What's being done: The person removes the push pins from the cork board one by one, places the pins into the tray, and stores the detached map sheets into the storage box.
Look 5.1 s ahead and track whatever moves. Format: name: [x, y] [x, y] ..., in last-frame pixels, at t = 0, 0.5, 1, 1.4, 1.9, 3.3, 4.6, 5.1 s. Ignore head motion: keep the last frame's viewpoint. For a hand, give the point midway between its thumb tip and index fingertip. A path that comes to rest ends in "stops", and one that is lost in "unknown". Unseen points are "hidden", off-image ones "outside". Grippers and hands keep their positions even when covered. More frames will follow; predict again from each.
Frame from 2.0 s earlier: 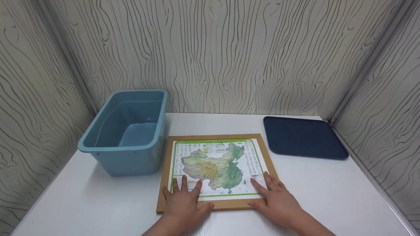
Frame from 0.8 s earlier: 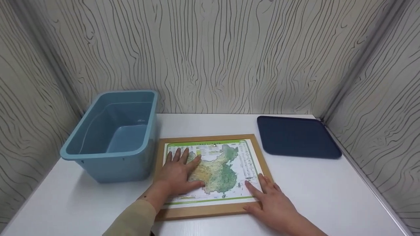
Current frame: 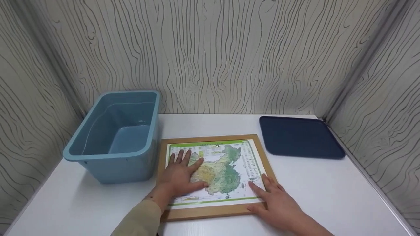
right hand: [253, 200] [250, 184] [240, 159] [232, 149] [226, 146] [223, 148] [222, 151] [222, 151]

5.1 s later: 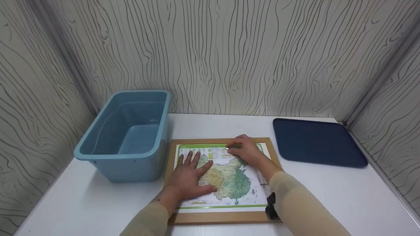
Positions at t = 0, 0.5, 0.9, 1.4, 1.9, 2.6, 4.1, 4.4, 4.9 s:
small metal push pin: [227, 148] [227, 148] [228, 148] [227, 148] [228, 148] [229, 148] [253, 139] [262, 138] [273, 136]
right hand: [232, 154] [232, 154] [233, 154] [233, 155] [233, 155] [234, 155] [257, 146] [266, 144] [277, 142]

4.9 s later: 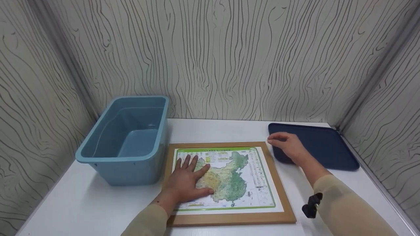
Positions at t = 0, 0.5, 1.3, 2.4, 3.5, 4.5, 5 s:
small metal push pin: [268, 140] [279, 142] [284, 147] [284, 151] [283, 155] hidden hidden
right hand: [272, 146] [284, 147] [288, 152] [289, 156] [287, 156] [267, 148] [260, 149]

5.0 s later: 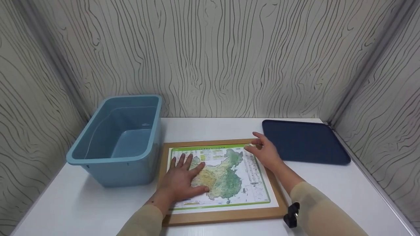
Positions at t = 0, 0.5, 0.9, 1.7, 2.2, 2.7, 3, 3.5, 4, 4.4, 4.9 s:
right hand: [255, 145] [253, 148] [252, 150] [250, 151] [249, 151] [246, 153] [246, 153] [248, 151] [253, 153] [255, 156] [256, 161]

